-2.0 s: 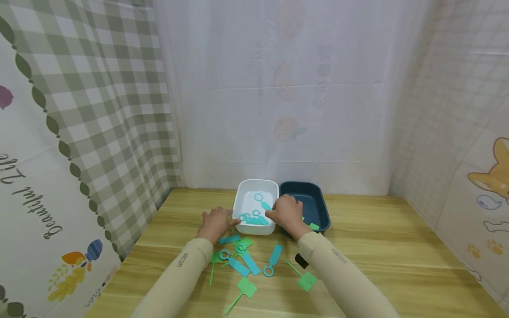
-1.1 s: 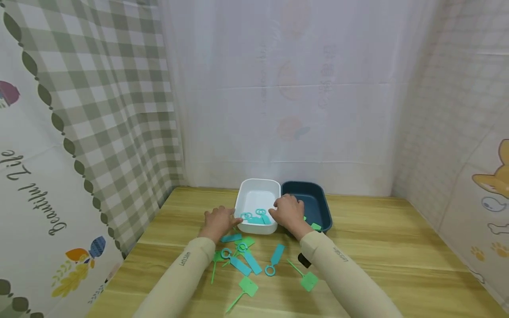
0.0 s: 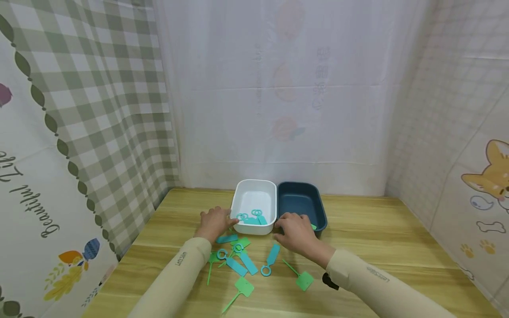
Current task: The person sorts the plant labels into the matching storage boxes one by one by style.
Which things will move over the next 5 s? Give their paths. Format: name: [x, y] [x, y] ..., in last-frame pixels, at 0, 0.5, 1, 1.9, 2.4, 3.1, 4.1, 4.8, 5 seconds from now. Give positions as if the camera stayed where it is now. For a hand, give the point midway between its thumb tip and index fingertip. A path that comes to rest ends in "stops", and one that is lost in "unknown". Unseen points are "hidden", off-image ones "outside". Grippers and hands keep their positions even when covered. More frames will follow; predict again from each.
green T-shaped plant label: [302, 279] [302, 279] [299, 276] [300, 271] [299, 262] [298, 253] [303, 221] [310, 209] [311, 209]
right hand: [279, 236] [293, 263] [307, 285] [313, 277] [310, 269] [308, 259] [311, 230] [317, 218] [318, 217]

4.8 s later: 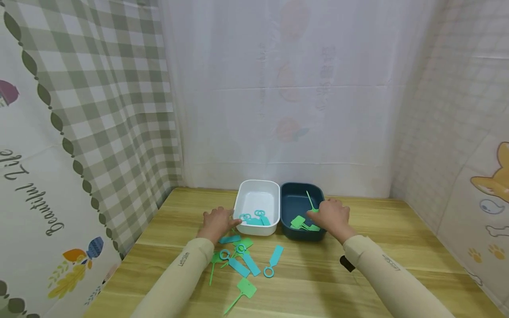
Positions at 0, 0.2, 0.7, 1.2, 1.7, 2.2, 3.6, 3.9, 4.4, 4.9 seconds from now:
green T-shaped plant label: [314, 210] [314, 210] [309, 226] stops
right hand: [321, 219] [321, 219] [318, 220] [306, 221] [293, 230] [281, 248] [289, 259] [288, 259] [286, 262] [270, 260]

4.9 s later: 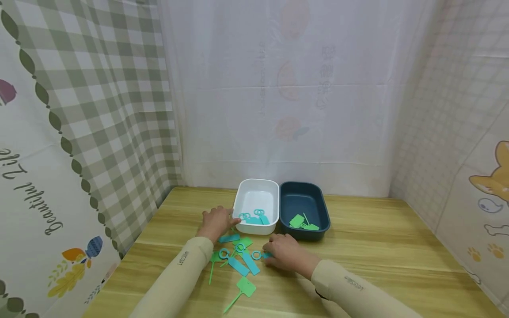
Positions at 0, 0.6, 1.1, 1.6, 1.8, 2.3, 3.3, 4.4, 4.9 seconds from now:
blue ring-top plant label: [266, 255] [258, 253] [261, 256] [278, 254] [279, 253] [278, 245] [267, 210] [264, 218] [264, 218]
right hand: [270, 259] [260, 258] [267, 260] [267, 245] [267, 241] [268, 231] [268, 197] [315, 208] [322, 225]

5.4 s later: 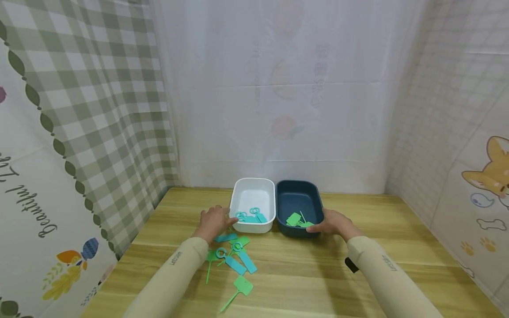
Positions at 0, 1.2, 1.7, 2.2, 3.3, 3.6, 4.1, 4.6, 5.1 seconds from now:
green T-shaped plant label: hidden [195, 258] [195, 258] [196, 260] [200, 228] [213, 211] [249, 199] [287, 197] [302, 207]
left hand: [238, 216] [199, 238] [196, 240] [192, 246] [188, 225] [202, 213] [238, 203] [276, 202] [292, 208]

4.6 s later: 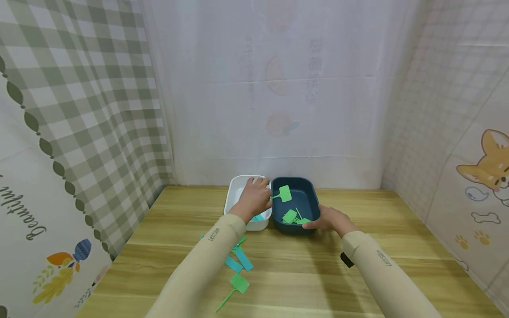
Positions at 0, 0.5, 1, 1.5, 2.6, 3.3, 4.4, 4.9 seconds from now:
green T-shaped plant label: [283, 194] [298, 204] [289, 221] stops
left hand: [271, 200] [288, 206] [272, 203] [248, 200] [206, 228] [208, 241] [207, 242] [199, 239]

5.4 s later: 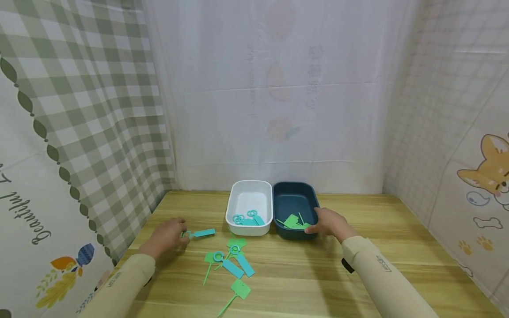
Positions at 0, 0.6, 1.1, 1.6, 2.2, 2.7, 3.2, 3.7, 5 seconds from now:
blue ring-top plant label: [201, 233] [206, 221] [213, 211] [227, 210] [244, 210] [256, 219] stops
left hand: [190, 239] [195, 226] [203, 216] [217, 214] [235, 214] [228, 213] [223, 228] [230, 230] [225, 252]

